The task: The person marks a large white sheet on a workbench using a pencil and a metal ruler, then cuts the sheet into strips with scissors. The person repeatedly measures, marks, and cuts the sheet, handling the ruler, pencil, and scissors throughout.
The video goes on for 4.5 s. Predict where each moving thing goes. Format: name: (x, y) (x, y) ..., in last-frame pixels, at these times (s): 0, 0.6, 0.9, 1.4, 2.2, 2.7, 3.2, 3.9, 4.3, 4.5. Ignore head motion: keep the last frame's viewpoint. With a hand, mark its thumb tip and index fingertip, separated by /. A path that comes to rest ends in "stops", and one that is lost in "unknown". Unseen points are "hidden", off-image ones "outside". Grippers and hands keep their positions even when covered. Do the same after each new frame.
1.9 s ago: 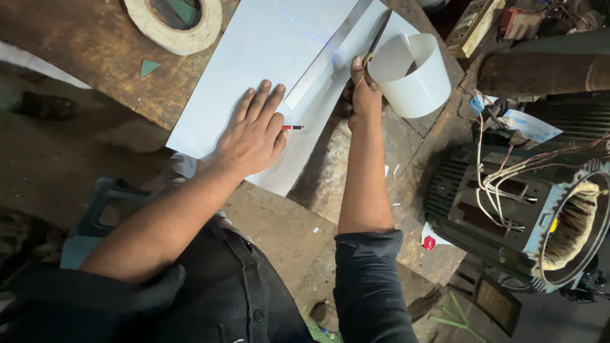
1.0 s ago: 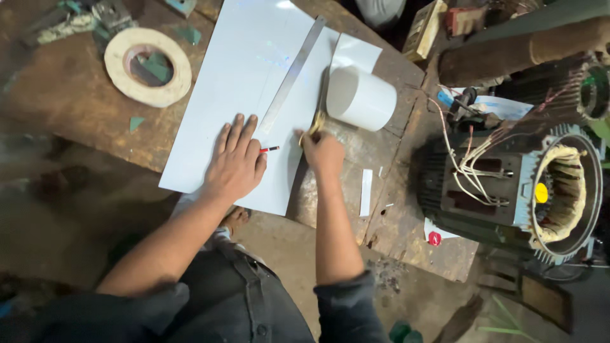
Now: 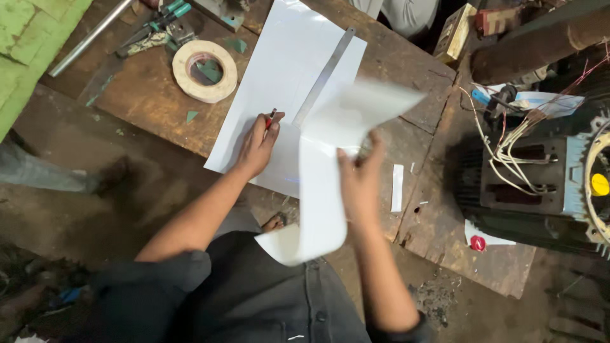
large white sheet: (283, 95) (283, 95) (283, 95) (283, 95) (283, 95) (283, 95) (283, 95) (307, 126) (289, 126) (329, 132)
wide curled white strip: (324, 162) (288, 153) (273, 161) outside outside outside stops
brass-handled scissors: (339, 140) (339, 140) (339, 140) (339, 140) (339, 140) (339, 140) (360, 142) (428, 132) (462, 47) (462, 47)
red pencil: (271, 117) (281, 145) (270, 142) (266, 139) (287, 148) (310, 149) (303, 148) (315, 133) (310, 109) (308, 111)
left hand: (278, 122)/(277, 114) (269, 147)/(270, 142) (262, 148)/(261, 141) (266, 146)/(260, 138) (286, 156)/(280, 150) (311, 160)/(300, 152) (298, 157)/(293, 145) (311, 146)/(304, 132) (310, 124)/(299, 106) (302, 125)/(296, 106)
right hand: (343, 153)/(371, 131) (277, 176)/(296, 158) (279, 174)/(294, 153) outside outside outside (350, 174)/(356, 154) (384, 187)/(397, 180) (326, 201)/(347, 198) (396, 182)/(433, 174)

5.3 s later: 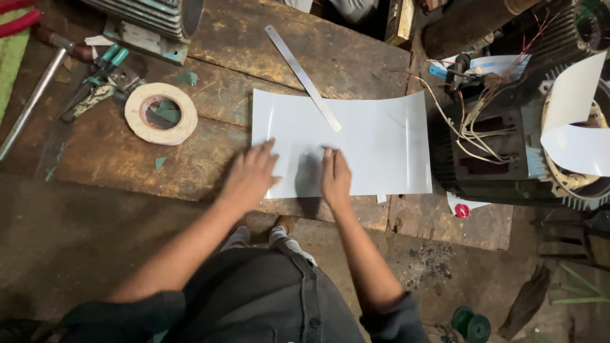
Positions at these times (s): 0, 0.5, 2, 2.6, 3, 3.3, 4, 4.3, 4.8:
large white sheet: (341, 148) (341, 148) (341, 148) (352, 145) (357, 149) (364, 149) stops
metal ruler: (303, 78) (294, 110) (266, 139) (270, 149) (273, 135) (276, 133) (276, 135) (274, 137) (273, 139)
left hand: (280, 183)/(274, 156) (266, 181)/(260, 130) (267, 167)/(268, 125) (272, 175)/(271, 132) (272, 161)/(271, 120) (276, 158)/(276, 118) (271, 180)/(277, 126) stops
right hand: (324, 153)/(323, 149) (301, 187)/(309, 178) (269, 204)/(287, 195) (277, 211)/(298, 196) (280, 197)/(301, 189) (281, 193)/(302, 189) (279, 192)/(300, 194) stops

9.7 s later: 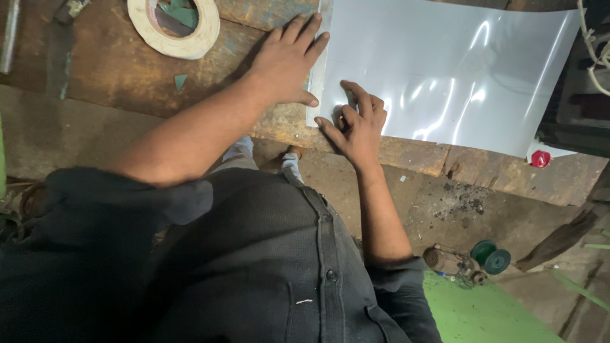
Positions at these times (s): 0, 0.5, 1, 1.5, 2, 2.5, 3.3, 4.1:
red pencil: hidden hidden (306, 116) (303, 120) (300, 124) (306, 74) outside (340, 139)
metal ruler: (319, 52) (322, 44) (322, 9) (320, 14) (322, 14) (318, 28) (322, 11) (319, 20)
left hand: (311, 104)/(324, 33) (310, 104)/(321, 36) (306, 100)/(321, 43) (309, 73)/(322, 46) (312, 77)/(338, 40) (319, 80)/(352, 42) (313, 68)/(349, 55) (319, 82)/(351, 45)
right hand: (317, 122)/(343, 125) (328, 117)/(345, 118) (313, 142)/(315, 122) (297, 143)/(303, 118) (296, 153)/(302, 129) (281, 87)/(289, 78) (293, 31)/outside (344, 156)/(349, 142)

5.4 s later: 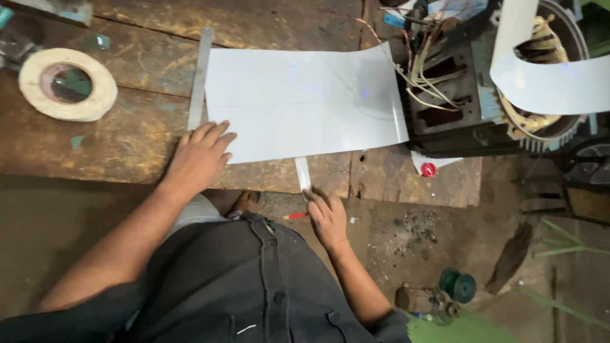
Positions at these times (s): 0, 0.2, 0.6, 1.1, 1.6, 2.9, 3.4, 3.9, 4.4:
red pencil: (296, 216) (321, 186) (274, 164) (271, 166) (258, 162) (233, 166) (250, 129) (262, 133) (260, 135)
small narrow white strip: (303, 175) (286, 167) (241, 165) (232, 175) (229, 182) (230, 187) (225, 150) (212, 81) (210, 80)
left hand: (228, 157)/(232, 135) (232, 156)/(234, 137) (235, 158)/(227, 146) (227, 177)/(229, 156) (227, 187)/(227, 165) (223, 191)/(224, 167) (222, 151)/(223, 129) (209, 82)/(209, 62) (207, 80)/(207, 59)
right hand: (310, 205)/(313, 204) (301, 177)/(309, 179) (250, 177)/(265, 180) (272, 173)/(267, 176) (262, 170)/(263, 158) (237, 174)/(238, 166) (249, 129)/(252, 125) (257, 133)/(256, 130) (256, 134)/(255, 129)

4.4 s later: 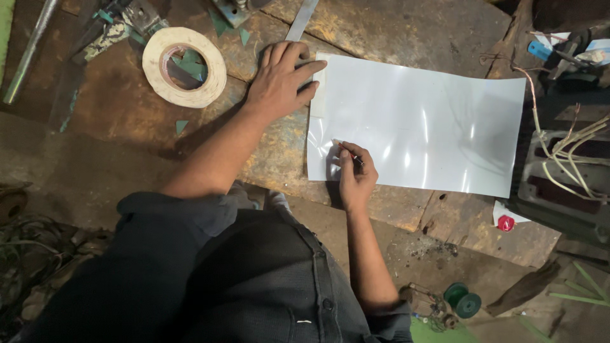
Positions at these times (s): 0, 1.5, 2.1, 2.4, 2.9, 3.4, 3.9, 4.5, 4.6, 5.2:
red pencil: (349, 152) (367, 121) (337, 151) (339, 151) (340, 152) (339, 153) (338, 153) (343, 156) stops
metal ruler: (302, 19) (302, 21) (313, 112) (309, 110) (314, 131) (315, 128) stops
small narrow white strip: (318, 88) (377, 106) (374, 127) stops
left hand: (314, 86)/(322, 65) (291, 65)/(289, 40) (317, 127)/(302, 117) (314, 140)/(297, 132) (312, 133)/(299, 103) (307, 141)/(310, 81) (304, 144)/(311, 81) (304, 147)/(310, 79) (304, 149)/(311, 79) (304, 154)/(310, 80)
right hand: (346, 152)/(344, 144) (354, 144)/(357, 120) (322, 176)/(335, 154) (323, 178)/(335, 155) (314, 190)/(335, 156) (313, 189)/(335, 156) (311, 189)/(333, 156) (313, 193)/(340, 158) stops

